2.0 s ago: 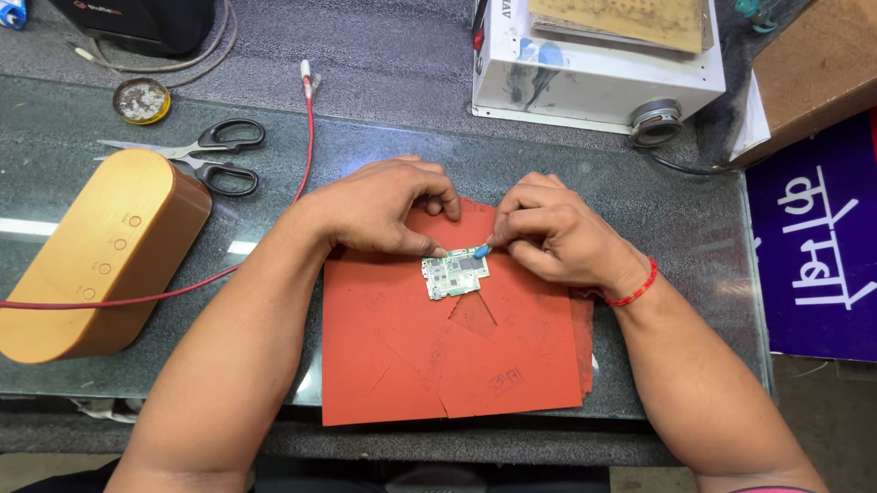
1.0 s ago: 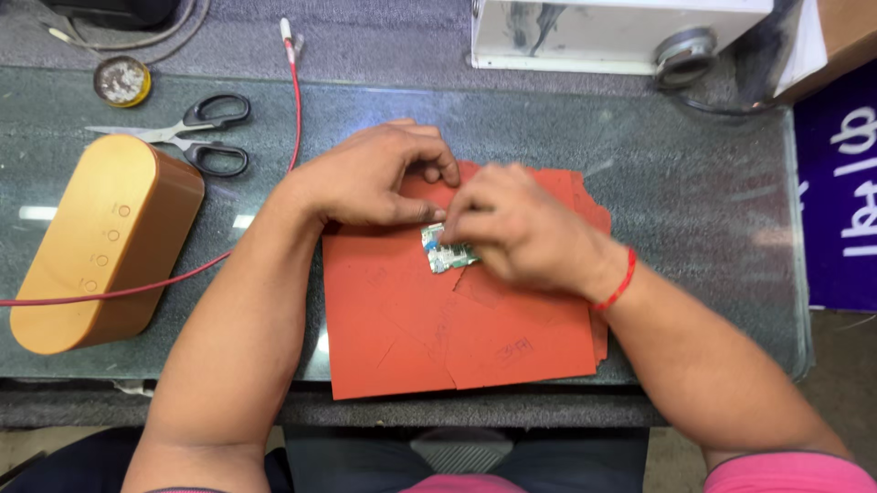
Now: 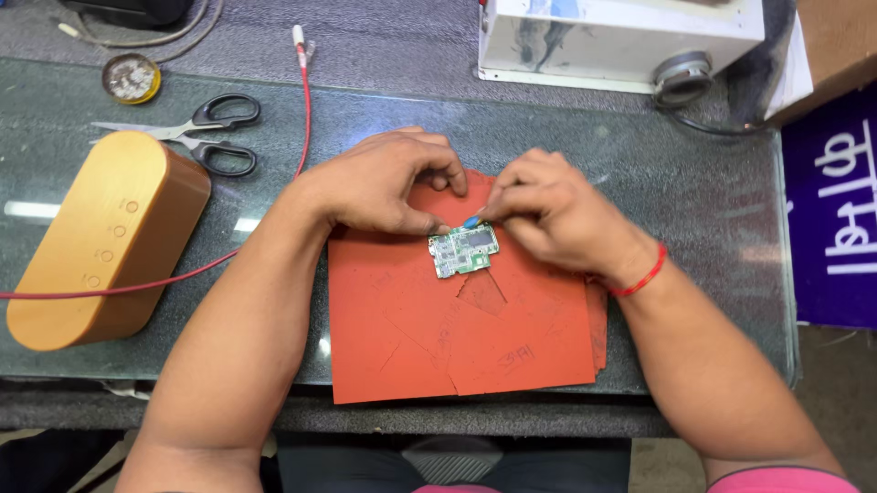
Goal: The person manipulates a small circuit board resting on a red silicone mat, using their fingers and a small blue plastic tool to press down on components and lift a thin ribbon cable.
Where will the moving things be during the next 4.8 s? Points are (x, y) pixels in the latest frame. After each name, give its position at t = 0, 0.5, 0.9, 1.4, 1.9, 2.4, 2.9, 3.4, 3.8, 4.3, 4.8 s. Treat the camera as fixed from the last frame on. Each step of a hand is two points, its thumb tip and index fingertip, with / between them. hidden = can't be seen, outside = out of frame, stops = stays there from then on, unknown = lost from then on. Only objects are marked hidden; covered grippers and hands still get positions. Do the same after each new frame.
small green circuit board: (463, 251) (463, 256) (468, 259) (452, 322) (446, 338) (440, 330) (447, 333) stops
small blue-tipped tool: (477, 220) (453, 249) (466, 226) (504, 295) (472, 319) (481, 296) (467, 306) (476, 335) (483, 299) (467, 299) (475, 303)
left hand: (431, 234)/(453, 194) (430, 232)/(454, 193) (460, 293)/(452, 215) (451, 347)/(431, 301) (447, 365)/(428, 331) (439, 373)/(439, 352) stops
right hand: (498, 226)/(475, 227) (489, 244)/(479, 245) (501, 226)/(480, 223) (533, 316)/(504, 300) (495, 342)/(461, 332) (502, 324)/(471, 311) (497, 334)/(462, 326) (510, 341)/(480, 336) (506, 323)/(477, 312) (493, 331)/(462, 323) (493, 326)/(465, 324)

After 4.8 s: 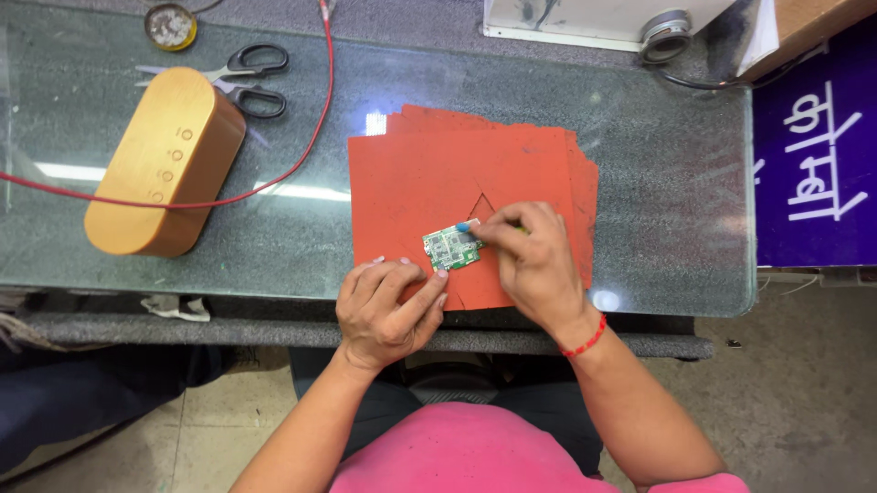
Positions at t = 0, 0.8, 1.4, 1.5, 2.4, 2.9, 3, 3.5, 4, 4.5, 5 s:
small green circuit board: (452, 245) (450, 246) (448, 246) (447, 249) (446, 240) (449, 240) (449, 240) (449, 240) (449, 240) (471, 226) (466, 240)
small blue-tipped tool: (471, 229) (462, 247) (453, 240) (453, 249) (459, 233) (451, 245) (427, 252) (447, 241) (458, 248) (459, 253) (458, 260)
left hand: (441, 291)/(444, 273) (439, 291)/(442, 273) (440, 290)/(443, 274) (440, 291)/(443, 273) (436, 291)/(435, 275) (465, 452)/(431, 432) (466, 447)/(435, 424) (430, 434)/(406, 403) (456, 281)/(417, 229) (453, 265)/(447, 210) (451, 272)/(444, 201)
right hand: (487, 251)/(463, 247) (482, 253)/(456, 243) (470, 250)/(450, 244) (470, 257)/(446, 249) (484, 256)/(458, 251) (473, 254)/(449, 248) (458, 257)/(433, 252) (467, 243)/(452, 240) (495, 250)/(470, 241) (492, 251)/(468, 244) (489, 259)/(467, 254)

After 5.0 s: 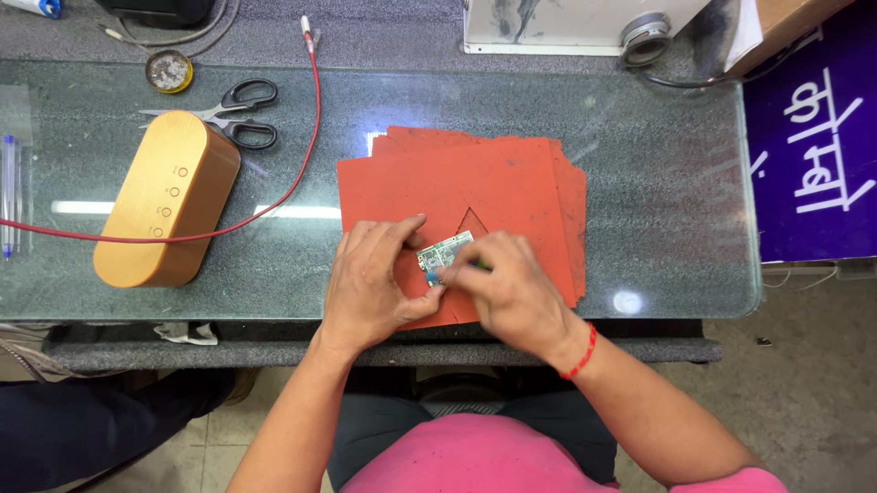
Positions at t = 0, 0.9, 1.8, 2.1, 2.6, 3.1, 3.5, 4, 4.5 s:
small green circuit board: (445, 256) (438, 252) (439, 251) (440, 249) (432, 247) (432, 245) (430, 236) (443, 145) (437, 168)
small blue-tipped tool: (440, 275) (448, 244) (454, 246) (458, 262) (434, 256) (425, 261) (443, 221) (452, 127) (441, 159)
left hand: (434, 288)/(421, 219) (422, 306)/(412, 270) (434, 318)/(417, 274) (434, 318)/(419, 272) (440, 317)/(410, 271) (427, 273)/(419, 220) (426, 265)/(406, 218) (429, 182)/(423, 135) (423, 202)/(420, 149)
right hand: (471, 274)/(448, 269) (471, 258)/(443, 250) (479, 258)/(458, 250) (487, 268)/(464, 263) (470, 253)/(444, 248) (463, 259)/(435, 254) (475, 229)/(451, 221) (476, 149)/(447, 151) (477, 159)/(454, 158)

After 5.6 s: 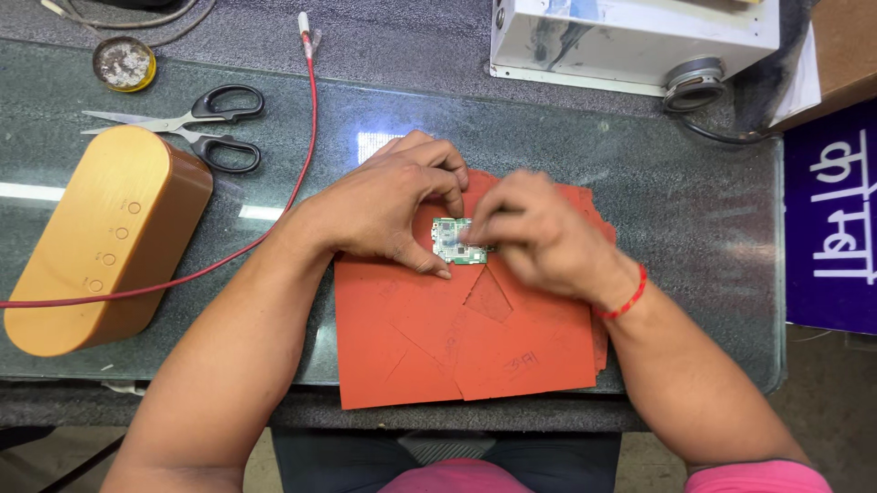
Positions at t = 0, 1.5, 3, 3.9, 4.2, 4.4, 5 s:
small blue-tipped tool: (459, 238) (447, 243) (466, 232) (460, 231) (488, 229) (460, 234) (491, 236)
left hand: (440, 277)/(449, 217) (429, 287)/(470, 201) (443, 286)/(468, 219) (440, 285)/(464, 217) (440, 285)/(457, 226) (438, 286)/(457, 224) (440, 290)/(455, 235)
right hand: (497, 244)/(477, 247) (477, 253)/(459, 254) (501, 242)/(483, 247) (486, 243)/(462, 249) (515, 242)/(497, 245) (486, 242)/(472, 247) (513, 243)/(493, 251)

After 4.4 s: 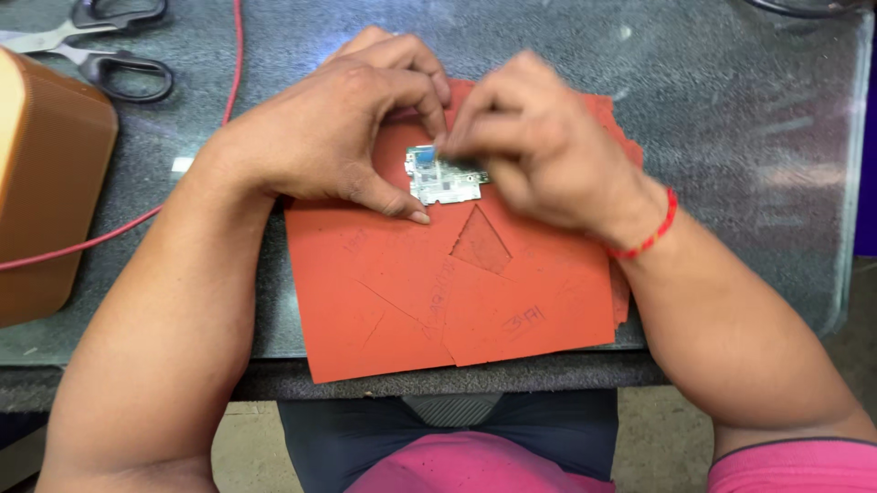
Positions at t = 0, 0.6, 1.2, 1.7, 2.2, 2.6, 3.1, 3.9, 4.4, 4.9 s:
small green circuit board: (445, 174) (447, 176) (441, 177) (454, 175) (452, 167) (426, 161) (447, 156) (442, 165) (445, 161) (453, 157)
small blue-tipped tool: (433, 153) (472, 153) (452, 187) (478, 160) (473, 143) (429, 183) (459, 157) (429, 159) (452, 156) (464, 141)
left hand: (411, 221)/(428, 141) (413, 226)/(427, 156) (409, 226)/(423, 149) (415, 223)/(431, 150) (413, 218)/(427, 145) (411, 214)/(430, 134) (417, 206)/(435, 133) (415, 208)/(439, 121) (416, 209)/(431, 136) (418, 206)/(433, 133)
right hand: (467, 162)/(448, 169) (501, 161)/(475, 172) (503, 174)/(483, 178) (515, 174)/(490, 177) (498, 157)/(476, 164) (486, 164)/(460, 165) (496, 155)/(472, 160) (468, 156)/(446, 160) (492, 156)/(467, 163) (499, 154)/(481, 157)

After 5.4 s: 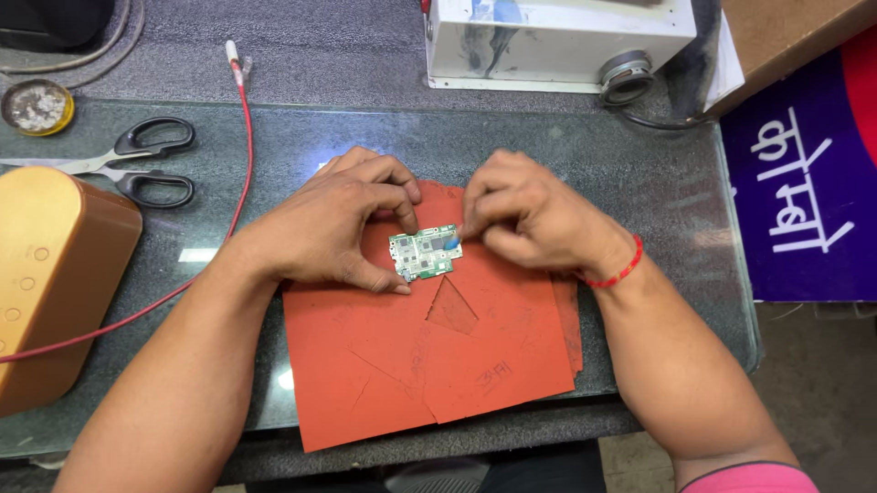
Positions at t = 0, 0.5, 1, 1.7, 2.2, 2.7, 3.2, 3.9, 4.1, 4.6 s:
small green circuit board: (425, 252) (421, 254) (419, 253) (400, 258) (413, 255) (414, 254) (414, 253) (401, 261) (413, 256) (418, 252)
small blue-tipped tool: (456, 241) (453, 257) (416, 228) (390, 263) (421, 242) (421, 235) (409, 230) (396, 275) (416, 240) (418, 232)
right hand: (489, 245)/(477, 249) (481, 261)/(468, 264) (436, 247)/(418, 249) (436, 256)/(416, 259) (458, 238)/(438, 242) (450, 243)/(430, 246) (439, 249)/(416, 252) (435, 254)/(415, 254) (443, 248)/(430, 251) (450, 249)/(427, 253)

